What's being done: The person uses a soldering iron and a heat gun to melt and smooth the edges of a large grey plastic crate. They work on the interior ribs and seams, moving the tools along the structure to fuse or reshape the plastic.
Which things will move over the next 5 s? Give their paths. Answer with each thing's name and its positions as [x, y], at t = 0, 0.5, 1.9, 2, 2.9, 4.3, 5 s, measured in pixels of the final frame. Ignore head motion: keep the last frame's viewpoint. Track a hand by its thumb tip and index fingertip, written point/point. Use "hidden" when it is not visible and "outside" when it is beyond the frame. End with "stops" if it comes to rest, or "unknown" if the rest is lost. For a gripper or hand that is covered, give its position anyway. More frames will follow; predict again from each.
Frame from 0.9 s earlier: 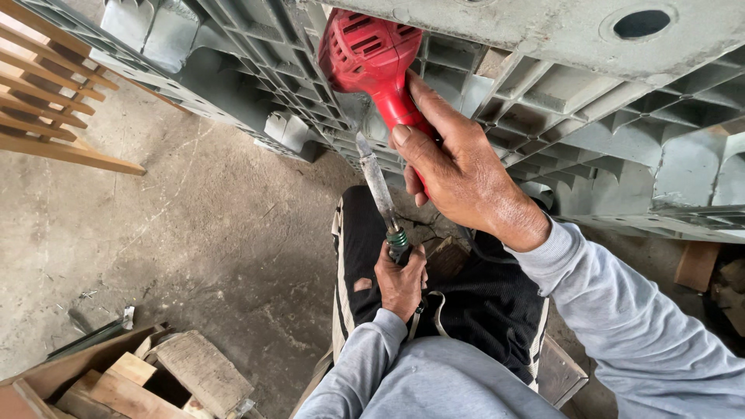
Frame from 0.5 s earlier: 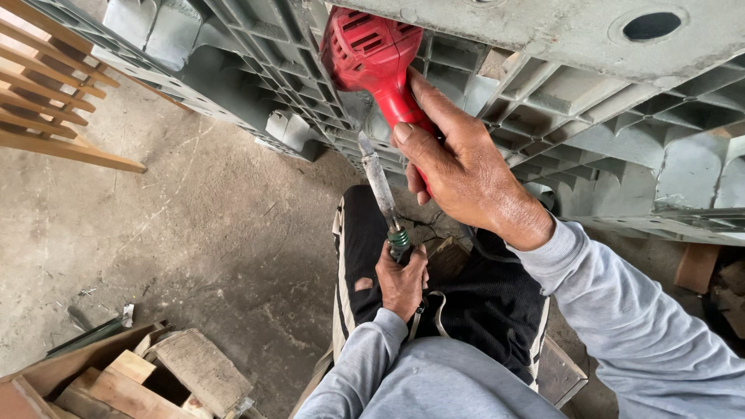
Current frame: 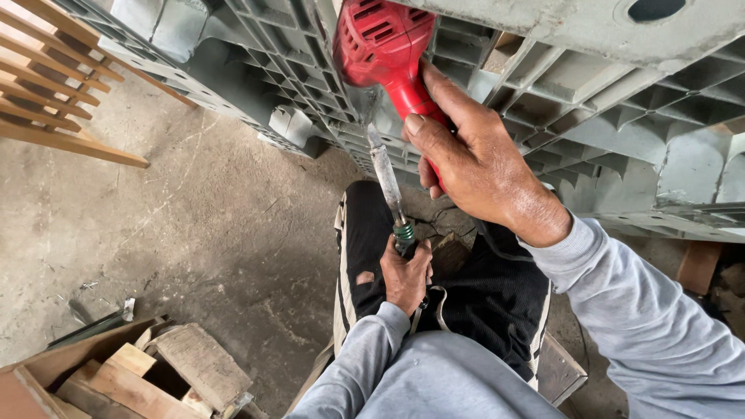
red heat gun: [396, 61] [411, 73] [416, 74] [415, 74] [431, 84] [444, 125] [458, 166]
right hand: [412, 123]/[414, 54] [431, 134]/[427, 67] [435, 135]/[433, 68] [434, 135]/[432, 68] [451, 144]/[445, 81] [472, 189]/[460, 137] [472, 229]/[468, 186]

